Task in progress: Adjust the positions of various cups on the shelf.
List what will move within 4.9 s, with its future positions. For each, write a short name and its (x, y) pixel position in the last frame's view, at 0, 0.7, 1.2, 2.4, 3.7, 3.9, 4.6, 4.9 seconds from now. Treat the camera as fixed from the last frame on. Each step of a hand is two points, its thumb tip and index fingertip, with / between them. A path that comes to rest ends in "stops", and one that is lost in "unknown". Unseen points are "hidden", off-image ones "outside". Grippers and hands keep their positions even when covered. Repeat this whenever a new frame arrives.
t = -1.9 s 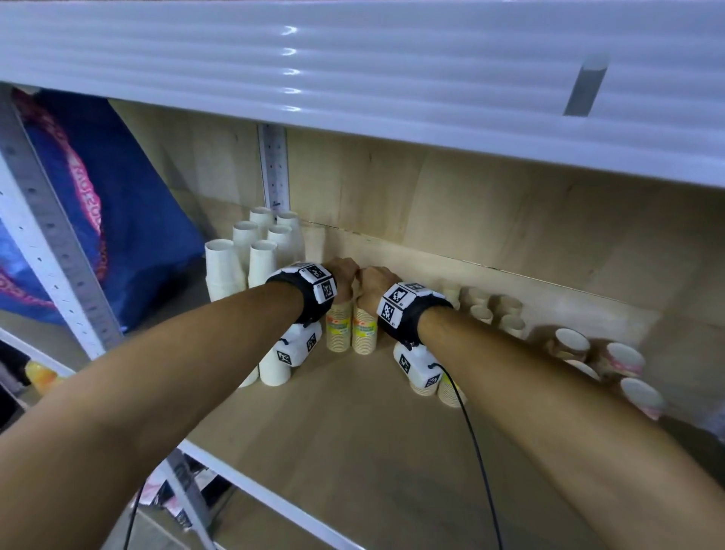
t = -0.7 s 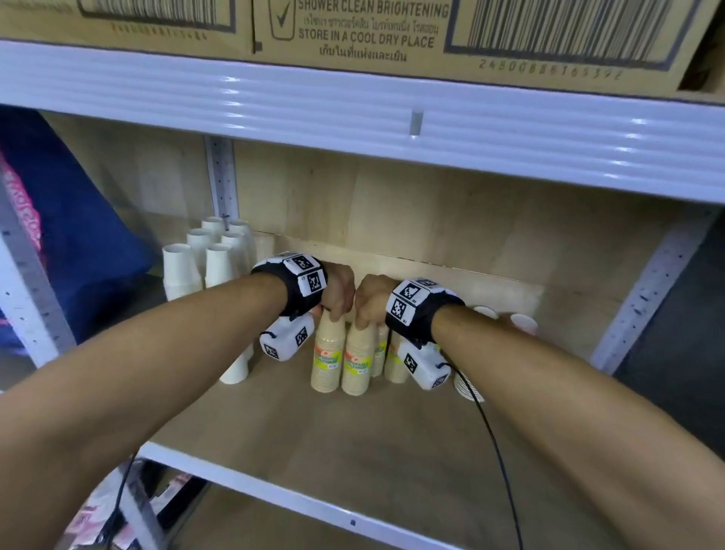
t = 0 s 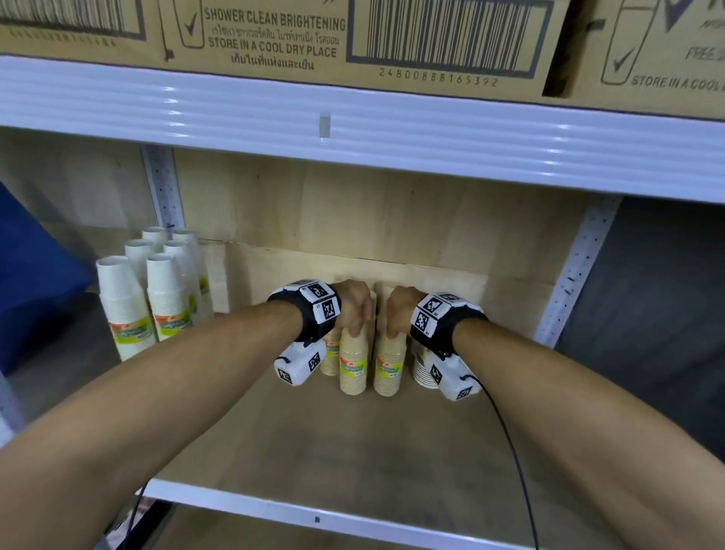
white paper cup stack: (127, 312) (127, 312) (127, 312) (127, 312) (178, 324) (219, 302) (259, 270) (258, 269)
white paper cup stack: (169, 304) (169, 304) (169, 304) (169, 304) (222, 314) (253, 300) (282, 272) (277, 269)
left hand: (354, 333)/(366, 322) (360, 333)/(370, 321) (350, 305)/(359, 293) (129, 254)/(133, 240) (194, 263)/(199, 249) (229, 251)/(237, 237) (272, 234)/(282, 224) (274, 232)/(284, 222)
right hand: (389, 332)/(392, 319) (386, 320)/(393, 314) (378, 292)/(381, 283) (157, 265)/(169, 250) (216, 267)/(234, 255) (247, 260)/(265, 250) (288, 245)/(306, 230) (289, 239)/(304, 227)

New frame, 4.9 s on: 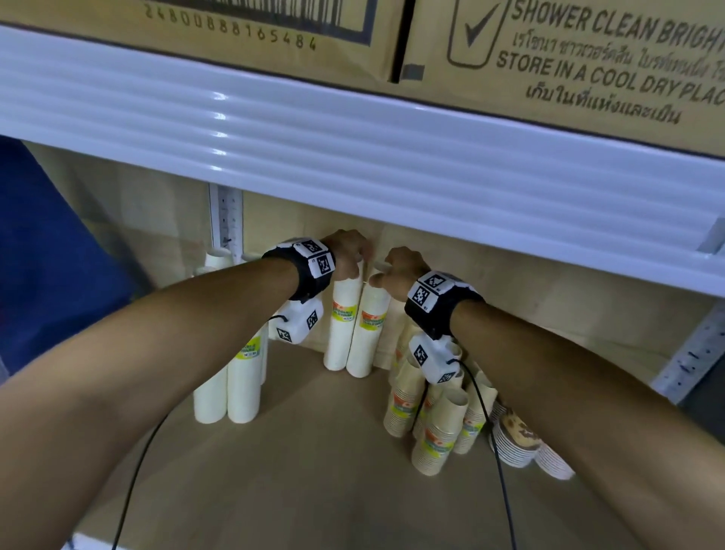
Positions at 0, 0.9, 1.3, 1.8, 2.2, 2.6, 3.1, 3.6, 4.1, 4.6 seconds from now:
white paper cup stack: (342, 316) (345, 274) stops
white paper cup stack: (369, 322) (373, 289) stops
white paper cup stack: (211, 391) (211, 391) (211, 391) (211, 391) (193, 372) (193, 368) (241, 361) (316, 336) (333, 328) (334, 330)
white paper cup stack: (245, 369) (245, 369) (245, 369) (245, 369) (238, 361) (238, 360) (280, 358) (348, 343) (360, 337) (359, 337)
left hand: (357, 267)/(365, 255) (357, 248)/(352, 229) (308, 231)/(305, 213) (230, 248)/(226, 235) (220, 289)/(214, 271) (218, 299)/(218, 273) (264, 286)/(268, 268) (336, 275)/(341, 257) (349, 275)/(354, 256) (353, 280)/(358, 262)
right hand: (371, 277)/(384, 261) (370, 254)/(381, 247) (317, 259)/(328, 236) (240, 277)/(258, 258) (225, 291)/(245, 267) (236, 296)/(248, 270) (281, 292)/(297, 270) (349, 285)/(364, 264) (364, 286)/(378, 265) (367, 286)/(379, 267)

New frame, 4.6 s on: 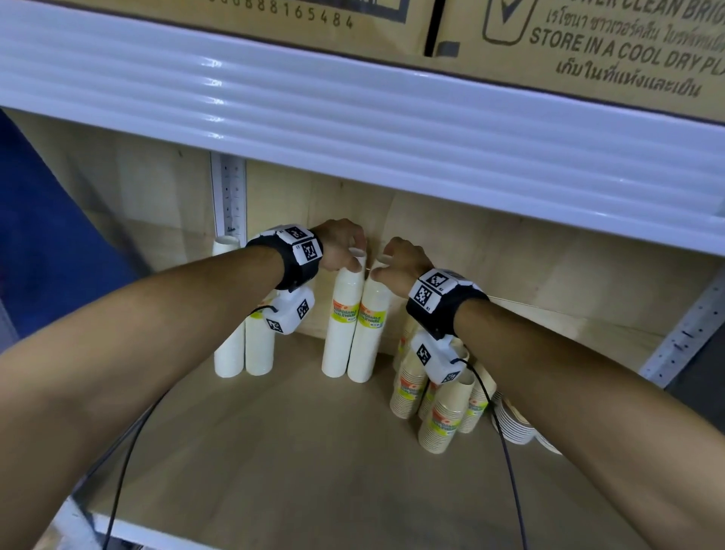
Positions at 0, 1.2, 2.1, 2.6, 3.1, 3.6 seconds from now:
white paper cup stack: (343, 315) (334, 352) (334, 352) hidden hidden hidden
white paper cup stack: (370, 320) (368, 360) (368, 360) (368, 360) hidden hidden
white paper cup stack: (229, 344) (229, 344) (238, 326) (317, 352) (355, 356) (351, 356)
white paper cup stack: (259, 340) (259, 340) (278, 317) (338, 334) (371, 336) (369, 339)
left hand: (360, 266)/(364, 249) (245, 228)/(237, 201) (256, 267)/(259, 247) (323, 274)/(325, 257) (356, 284)/(360, 265) (354, 289)/(356, 267)
right hand: (374, 272)/(385, 254) (256, 244)/(272, 215) (276, 275)/(281, 250) (336, 289)/(345, 254) (378, 287)/(381, 258) (373, 292)/(375, 265)

